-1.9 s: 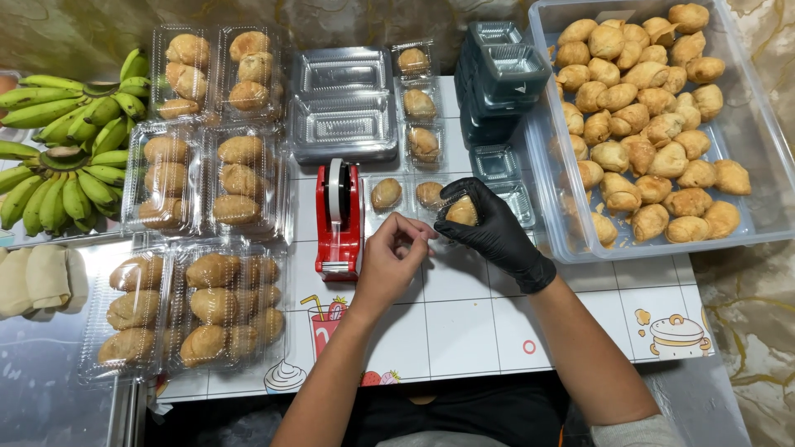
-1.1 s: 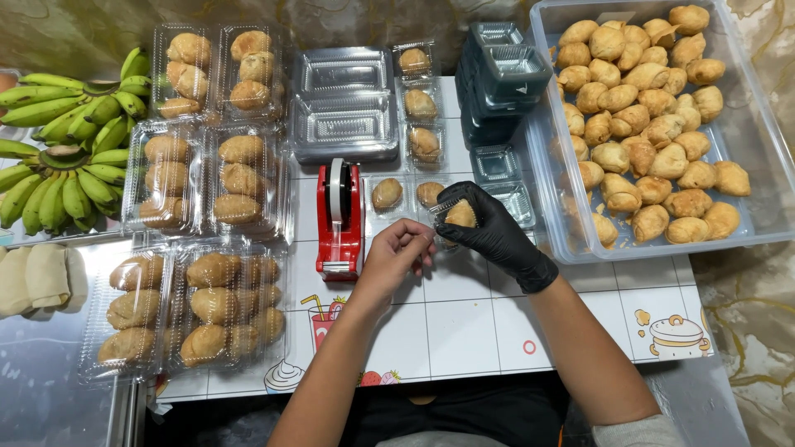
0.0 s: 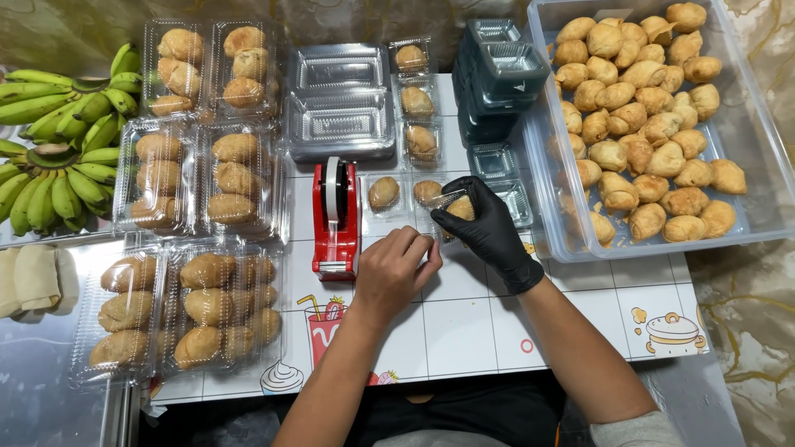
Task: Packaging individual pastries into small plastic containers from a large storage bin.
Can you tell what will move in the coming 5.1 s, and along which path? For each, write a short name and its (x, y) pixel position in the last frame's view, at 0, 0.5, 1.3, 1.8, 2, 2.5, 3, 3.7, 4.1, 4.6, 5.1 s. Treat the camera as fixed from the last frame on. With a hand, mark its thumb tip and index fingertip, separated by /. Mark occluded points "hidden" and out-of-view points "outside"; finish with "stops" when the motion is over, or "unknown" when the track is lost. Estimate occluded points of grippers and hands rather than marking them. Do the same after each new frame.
left hand: (435, 241)/(429, 249) (424, 234)/(424, 240) (435, 231)/(425, 238) (436, 229)/(429, 221) (429, 226)/(425, 227) (427, 228)/(426, 230) (431, 230)/(436, 230) (420, 235)/(426, 220) (426, 235)/(429, 221) (419, 236)/(425, 224) (428, 234)/(426, 229)
right hand: (432, 210)/(446, 184) (436, 210)/(449, 185) (433, 215)/(446, 189) (437, 206)/(450, 183) (438, 206)/(451, 181) (437, 205)/(450, 182) (435, 213)/(449, 189) (436, 209)/(448, 185) (435, 207)/(442, 196) (437, 204)/(440, 199) (435, 212)/(439, 202)

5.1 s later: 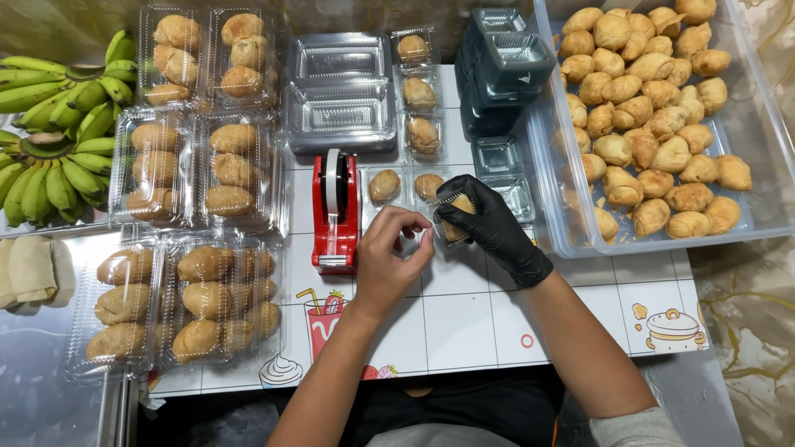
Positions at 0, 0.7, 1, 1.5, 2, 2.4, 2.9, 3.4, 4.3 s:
right hand: (437, 206)/(441, 196) (431, 214)/(441, 193) (430, 214)/(439, 193) (437, 202)/(442, 189) (436, 206)/(443, 186) (435, 204)/(444, 187) (431, 206)/(443, 188) (434, 211)/(448, 187) (432, 225)/(442, 187)

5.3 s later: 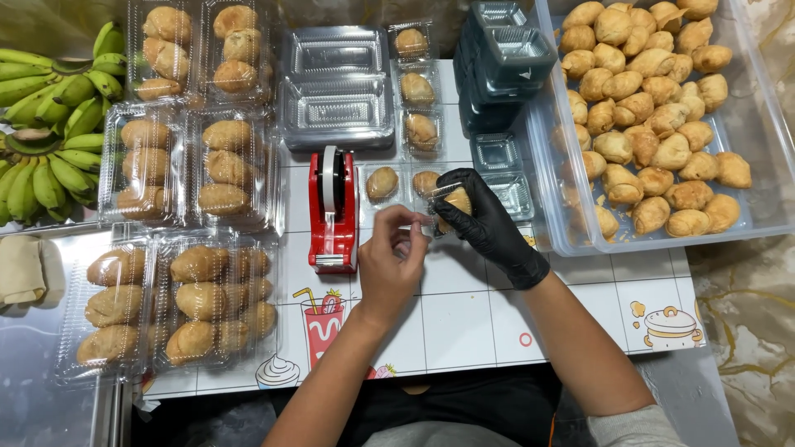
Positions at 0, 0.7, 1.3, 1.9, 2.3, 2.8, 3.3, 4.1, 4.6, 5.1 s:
small clear container with pastry: (453, 206) (448, 213) (451, 210) (436, 202) (433, 194) (396, 182) (400, 179) (382, 172) (393, 174) (395, 176)
left hand: (418, 229)/(417, 217) (420, 225)/(418, 227) (418, 224)/(422, 224) (414, 211)/(417, 221) (415, 217)/(429, 230) (391, 214)/(407, 214) (401, 223)/(403, 215) (392, 211)/(399, 202) stops
right hand: (435, 196)/(439, 182) (431, 202)/(435, 192) (433, 209)/(440, 186) (437, 205)/(443, 163) (439, 194)/(444, 163) (416, 217)/(409, 192) (418, 207)/(412, 181) (418, 207)/(399, 181) (409, 206)/(403, 183) (409, 207)/(411, 177)

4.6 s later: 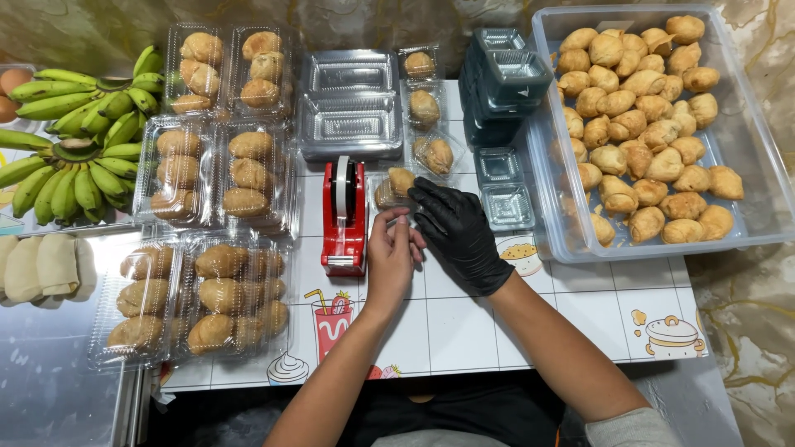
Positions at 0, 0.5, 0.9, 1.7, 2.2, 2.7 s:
small clear container with pastry: (401, 184) (403, 185) (392, 190) (412, 227) (398, 236) (391, 233)
left hand: (401, 219)/(410, 211) (403, 221)/(406, 215) (399, 212)/(410, 216) (408, 255)/(416, 264) (405, 262)/(414, 265) (409, 264)/(420, 260)
right hand: (416, 213)/(411, 191) (416, 214)/(418, 186) (420, 213)/(409, 198) (436, 213)/(425, 199) (421, 245)/(422, 239) (439, 205)/(445, 191)

